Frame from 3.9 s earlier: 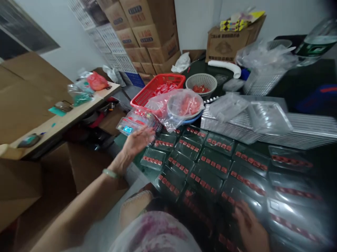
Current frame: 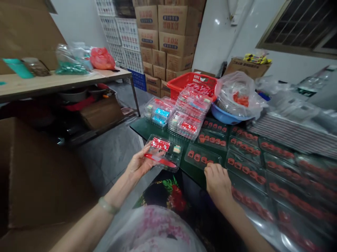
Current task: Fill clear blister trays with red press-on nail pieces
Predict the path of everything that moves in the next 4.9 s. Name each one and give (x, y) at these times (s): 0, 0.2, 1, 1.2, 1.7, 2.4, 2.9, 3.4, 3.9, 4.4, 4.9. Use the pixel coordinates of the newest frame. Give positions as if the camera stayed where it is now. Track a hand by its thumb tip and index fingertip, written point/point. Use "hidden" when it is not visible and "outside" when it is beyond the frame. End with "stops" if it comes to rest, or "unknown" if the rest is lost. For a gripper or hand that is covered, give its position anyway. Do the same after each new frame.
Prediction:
clear blister tray with red packet: (164, 153) (165, 152) (174, 159) (178, 158) (184, 154) (194, 153) (194, 153) (193, 159) (199, 160) (198, 158) (193, 161)
clear lid with red nails: (202, 158) (204, 159) (179, 161) (182, 161) (188, 157) (209, 150) (165, 140) (172, 137) (200, 160) (199, 158) (194, 161)
left hand: (149, 148)/(154, 141) (149, 147)/(155, 141) (160, 147)/(169, 145) (167, 149)/(172, 144) (169, 141)/(175, 143) (180, 144)/(176, 134) (159, 138)/(168, 132) (165, 118)/(184, 120) (212, 177)/(212, 152) (209, 179)/(211, 152) (182, 129)/(184, 122)
right hand: (208, 171)/(206, 172) (217, 170)/(215, 169) (190, 149)/(190, 152) (192, 150)/(191, 153) (198, 146)/(197, 150) (223, 148)/(220, 150) (174, 162)/(171, 154) (203, 177)/(199, 172) (216, 189)/(212, 180) (229, 189)/(226, 180) (197, 135)/(195, 133)

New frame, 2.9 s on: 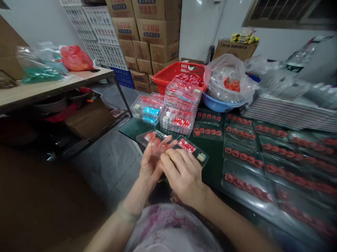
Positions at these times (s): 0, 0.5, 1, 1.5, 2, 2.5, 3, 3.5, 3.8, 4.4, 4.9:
clear blister tray with red packet: (189, 152) (190, 156) (196, 157) (195, 154) (191, 159) stops
clear blister tray with red packet: (184, 92) (184, 92) (184, 92) (184, 92) (184, 92) (183, 89) (183, 73) (182, 104) (172, 127) (167, 138) (146, 137)
clear lid with red nails: (157, 143) (164, 139) (197, 157) (196, 154) (191, 159) stops
small red nail piece: hidden hidden hidden hidden hidden hidden hidden hidden hidden (197, 129) (224, 144)
left hand: (148, 143)/(159, 134) (151, 120)/(173, 118) (211, 173)/(208, 146) (209, 174)/(207, 146) (174, 128)/(175, 120) (168, 82)/(169, 90) (166, 70)/(169, 70) (166, 108)/(165, 103) (156, 131)/(153, 122) (149, 141)/(148, 132) (132, 144)/(131, 137)
right hand: (168, 167)/(164, 159) (202, 174)/(198, 169) (216, 183)/(211, 175) (229, 182)/(225, 174) (191, 131)/(188, 129) (197, 96)/(198, 102) (200, 79)/(200, 86) (216, 133)/(215, 131) (214, 137)/(214, 139) (197, 131)/(199, 130) (218, 144)/(218, 142)

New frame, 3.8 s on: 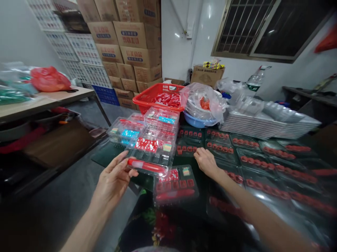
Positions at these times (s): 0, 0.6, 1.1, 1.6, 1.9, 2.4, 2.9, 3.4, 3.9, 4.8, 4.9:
clear blister tray with red packet: (151, 153) (147, 165) (123, 166) (127, 165) (127, 168) (134, 166) (133, 166) (134, 166) (139, 165) (171, 197) (171, 194)
clear lid with red nails: (187, 149) (187, 149) (187, 149) (187, 149) (187, 149) (187, 149) (187, 149) (190, 143) (196, 150) (164, 197) (167, 191)
small red nail piece: hidden (180, 149) (206, 164) (198, 171) (198, 171) (198, 171) (198, 171) (198, 171) (198, 171) hidden hidden
left hand: (131, 163)/(129, 152) (125, 173)/(124, 163) (104, 179)/(104, 170) (108, 179)/(108, 169) (110, 181)/(110, 170) (115, 178)/(113, 168) (116, 177)/(114, 167) (116, 177)/(114, 166) (121, 175)/(119, 165) (157, 174)/(164, 171) (154, 170)/(160, 166)
right hand: (197, 156)/(197, 158) (180, 151)/(182, 150) (202, 164)/(202, 162) (200, 158)/(199, 156) (200, 156)/(199, 157) (200, 155)/(200, 157) (200, 153)/(199, 154) (204, 152)/(201, 151) (221, 170)/(214, 164) (162, 169)/(150, 171) (160, 165)/(148, 156)

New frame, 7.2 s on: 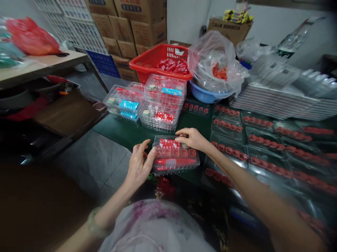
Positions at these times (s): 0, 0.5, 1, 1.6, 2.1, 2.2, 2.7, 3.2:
clear blister tray with red packet: (175, 153) (175, 150) (173, 152) (166, 150) stops
clear blister tray with blue packet: (166, 87) (166, 87) (166, 87) (166, 87) (162, 83) (161, 79) (158, 123) (148, 139)
clear lid with red nails: (176, 152) (175, 150) (173, 150) (166, 150) stops
right hand: (177, 140)/(175, 135) (179, 135)/(178, 132) (179, 130)/(179, 125) (186, 102)/(184, 108) (177, 84)/(178, 93) (177, 81)/(177, 89) (172, 136)/(175, 136) (161, 159)/(161, 156)

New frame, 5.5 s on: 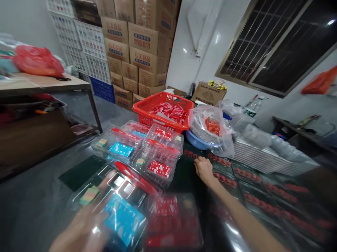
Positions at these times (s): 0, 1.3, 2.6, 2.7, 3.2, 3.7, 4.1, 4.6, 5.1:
clear blister tray with blue packet: (116, 203) outside outside outside outside outside outside outside outside
clear lid with red nails: (193, 155) outside outside outside outside outside outside (185, 227) (214, 234)
left hand: (108, 197)/(113, 172) (153, 217)/(169, 207) (165, 209)/(183, 223) (165, 209)/(183, 227) (171, 210)/(193, 230) (169, 207)/(190, 226) (173, 223)/(183, 217) (161, 210)/(173, 197) (158, 199)/(182, 210)
right hand: (197, 162)/(196, 164) outside (187, 241)/(175, 244) (190, 240)/(178, 240) (212, 231)/(207, 236) (187, 250)/(178, 249) (195, 204)/(191, 182) (211, 221)/(209, 210) (229, 209)/(216, 193)

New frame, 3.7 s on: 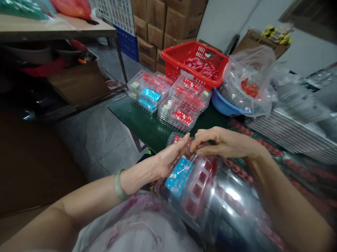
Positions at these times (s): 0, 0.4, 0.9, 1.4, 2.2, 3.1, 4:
clear blister tray with blue packet: (189, 183) (191, 170) (192, 156) (189, 162) (187, 168) (205, 147) (199, 138)
clear lid with red nails: (199, 188) (199, 173) (199, 153) (226, 158) (195, 171) (208, 145) (204, 137)
left hand: (188, 136)/(203, 151) (190, 144)/(198, 144) (183, 133)/(192, 132) (181, 126)/(198, 140) (183, 128)/(197, 143) (188, 131)/(185, 128) (190, 130)/(187, 122)
right hand: (201, 155)/(193, 155) (213, 134)/(212, 120) (222, 150)/(222, 147) (248, 138)/(237, 130) (202, 142)/(200, 119) (219, 140)/(209, 125) (219, 141)/(220, 134)

